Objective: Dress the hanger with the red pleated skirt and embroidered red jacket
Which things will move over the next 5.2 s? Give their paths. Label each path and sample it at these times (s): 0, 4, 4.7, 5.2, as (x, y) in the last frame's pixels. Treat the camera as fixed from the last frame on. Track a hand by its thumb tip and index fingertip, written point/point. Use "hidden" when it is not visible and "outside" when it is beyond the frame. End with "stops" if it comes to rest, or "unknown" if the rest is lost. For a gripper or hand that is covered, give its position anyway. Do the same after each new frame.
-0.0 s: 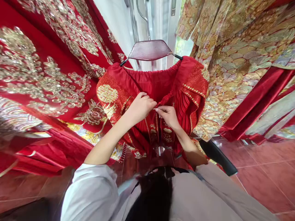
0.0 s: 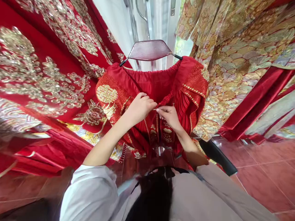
red pleated skirt: (154, 110) (151, 118) (158, 115) (156, 115)
right hand: (156, 109)/(155, 113) (200, 72)/(197, 83) (208, 75)/(203, 67) unknown

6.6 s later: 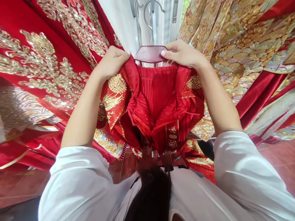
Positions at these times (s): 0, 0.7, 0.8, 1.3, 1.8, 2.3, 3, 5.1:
red pleated skirt: (153, 110) (154, 108) (154, 107) (151, 105) (159, 103) (158, 107) (159, 104) (157, 103)
right hand: (162, 54)/(168, 62) (187, 66)/(187, 71) (190, 64)/(194, 74) (201, 85)/(200, 89) (170, 110)/(175, 113) (176, 113)/(179, 116) (160, 139)/(159, 139) (159, 118)/(157, 120)

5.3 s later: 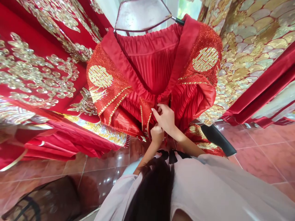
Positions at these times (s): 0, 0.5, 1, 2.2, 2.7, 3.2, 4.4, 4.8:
left hand: (162, 126)/(163, 129) (156, 118)/(160, 118) (162, 122)/(164, 125) (155, 112)/(153, 110) (150, 117)/(151, 119) (133, 118)/(126, 113) (152, 91)/(143, 84) (152, 86)/(154, 88)
right hand: (154, 109)/(156, 108) (160, 123)/(161, 127) (156, 118)/(156, 122) (157, 120)/(157, 125) (156, 121)/(157, 126) (161, 119)/(163, 125) (178, 79)/(175, 77) (165, 76)/(164, 77)

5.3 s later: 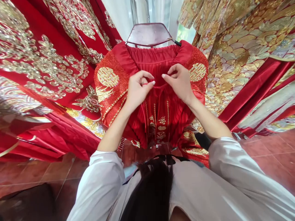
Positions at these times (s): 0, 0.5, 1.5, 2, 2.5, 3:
left hand: (155, 81)/(149, 81) (133, 76)/(134, 78) (153, 74)/(149, 77) (147, 67)/(143, 71) (144, 70)/(140, 73) (132, 46)/(123, 57)
right hand: (168, 75)/(171, 74) (174, 83)/(176, 80) (156, 72)/(154, 74) (165, 69)/(165, 70) (168, 66)/(168, 66) (191, 51)/(189, 56)

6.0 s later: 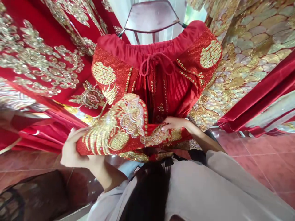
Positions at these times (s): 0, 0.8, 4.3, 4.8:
embroidered red jacket: (134, 132) (135, 141) (119, 101) (120, 98)
left hand: (96, 136)/(89, 126) (118, 132)/(120, 134) outside/(132, 12) (147, 32)/(136, 2)
right hand: (163, 130)/(164, 131) (138, 133)/(144, 124) (164, 27)/(171, 37) (150, 40)/(154, 43)

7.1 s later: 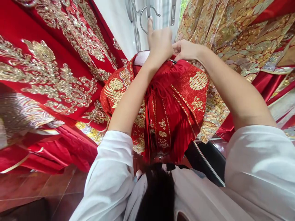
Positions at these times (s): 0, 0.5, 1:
embroidered red jacket: (121, 98) (122, 96) (122, 91)
left hand: (174, 47)/(171, 40) (172, 40)/(174, 43) (176, 39)/(180, 41)
right hand: (172, 66)/(169, 62) (180, 54)/(178, 52) (213, 52)/(207, 53)

